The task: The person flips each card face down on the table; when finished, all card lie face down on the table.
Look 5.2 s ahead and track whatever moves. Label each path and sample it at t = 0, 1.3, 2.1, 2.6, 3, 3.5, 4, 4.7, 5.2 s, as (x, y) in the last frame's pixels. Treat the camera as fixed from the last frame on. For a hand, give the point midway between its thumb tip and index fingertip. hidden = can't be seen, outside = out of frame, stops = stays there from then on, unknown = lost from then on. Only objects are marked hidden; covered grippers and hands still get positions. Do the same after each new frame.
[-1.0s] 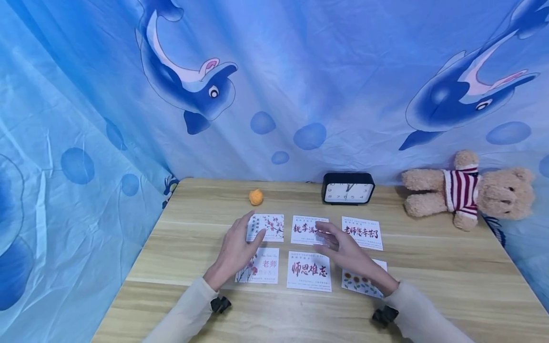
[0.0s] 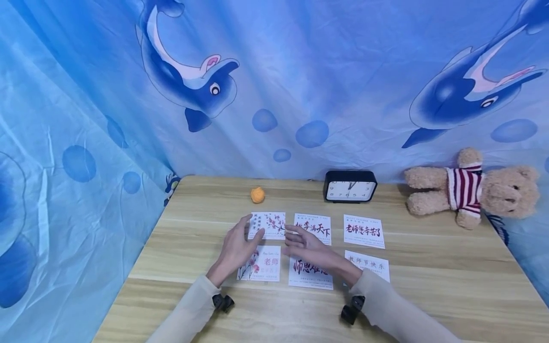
left hand: (251, 223) (256, 228) (265, 230) (261, 220) (252, 215) (247, 221) (247, 228) (246, 228) (253, 222)
right hand: (279, 237) (285, 227) (277, 222) (266, 222) (275, 219) (284, 221) (282, 224) (281, 228) (295, 223)

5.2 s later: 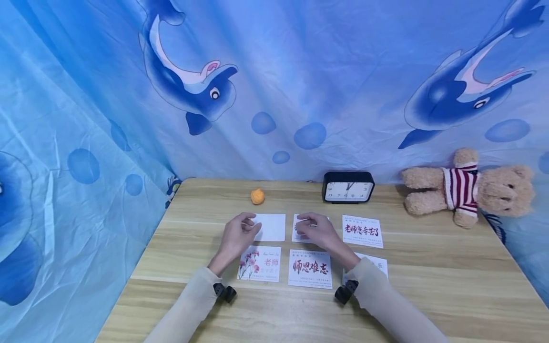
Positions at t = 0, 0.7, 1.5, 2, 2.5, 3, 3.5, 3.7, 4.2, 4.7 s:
white card with red calligraphy 桃李满天下: (311, 230) (311, 230) (311, 230) (312, 230) (312, 229) (313, 226) (311, 222) (309, 219) stops
left hand: (253, 222) (288, 226) (300, 231) (300, 232) (301, 233) (303, 230) (307, 225) (309, 222) (302, 218) (294, 219)
right hand: (294, 223) (325, 223) (331, 231) (331, 231) (333, 229) (333, 222) (322, 219) (314, 221) (310, 220) (322, 226)

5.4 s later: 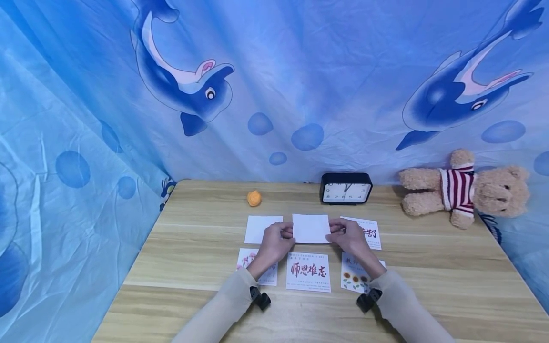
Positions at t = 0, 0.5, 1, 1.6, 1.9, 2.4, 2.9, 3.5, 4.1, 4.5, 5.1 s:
white card with red calligraphy 老师您辛苦了: (360, 232) (360, 232) (360, 232) (360, 232) (360, 232) (360, 232) (359, 233) (359, 232) (356, 226) (349, 223) (351, 223)
left hand: (289, 235) (291, 236) (294, 240) (307, 232) (322, 232) (336, 233) (343, 234) (345, 234) (346, 224) (347, 221) (339, 218)
right hand: (325, 232) (326, 230) (330, 229) (346, 227) (361, 226) (375, 230) (376, 232) (381, 228) (370, 217) (350, 225) (359, 226)

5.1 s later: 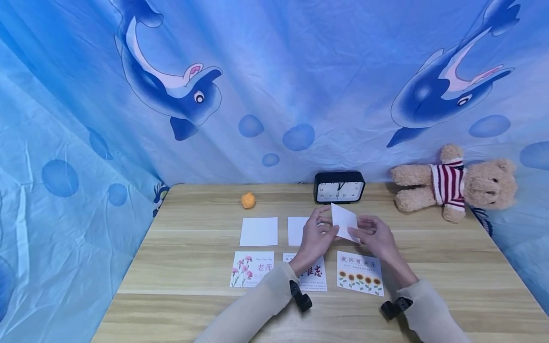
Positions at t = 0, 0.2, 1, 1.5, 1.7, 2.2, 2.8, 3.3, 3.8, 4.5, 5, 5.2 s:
white card with red calligraphy 老师您辛苦了: (344, 222) (348, 224) (355, 230) stops
left hand: (332, 217) (332, 219) (335, 232) (335, 238) (337, 235) (325, 233) (283, 244) (251, 254) (240, 259) (238, 263) (242, 265) (248, 267)
right hand: (352, 224) (360, 224) (370, 227) (368, 228) (368, 227) (344, 235) (297, 259) (271, 268) (270, 271) (270, 270) (271, 269) (272, 265)

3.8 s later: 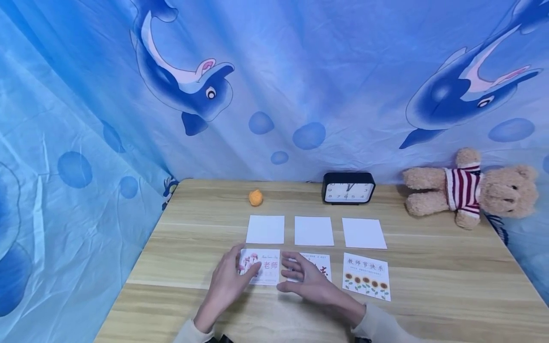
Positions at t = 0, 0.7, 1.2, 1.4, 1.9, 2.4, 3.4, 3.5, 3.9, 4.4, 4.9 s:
left hand: (246, 256) (244, 261) (249, 262) (254, 265) (261, 266) (264, 263) (238, 265) (239, 268) (239, 275) (238, 273) (238, 269)
right hand: (276, 270) (276, 269) (277, 268) (278, 264) (269, 257) (264, 260) (277, 262) (278, 264) (276, 270) (277, 268) (284, 266)

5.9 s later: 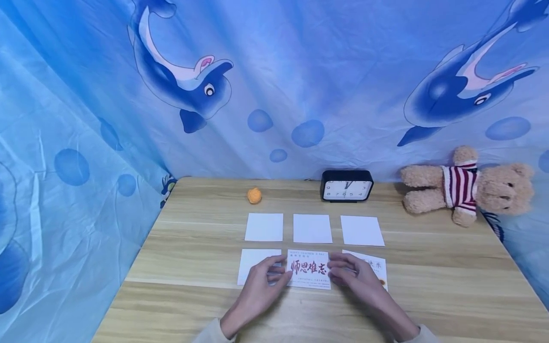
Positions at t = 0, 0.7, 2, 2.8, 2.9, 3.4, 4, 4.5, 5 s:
left hand: (284, 268) (289, 272) (293, 274) (302, 275) (303, 274) (307, 268) (295, 260) (290, 265) (288, 269)
right hand: (327, 264) (330, 271) (332, 272) (325, 260) (321, 261) (311, 263) (320, 262) (329, 264) (329, 265)

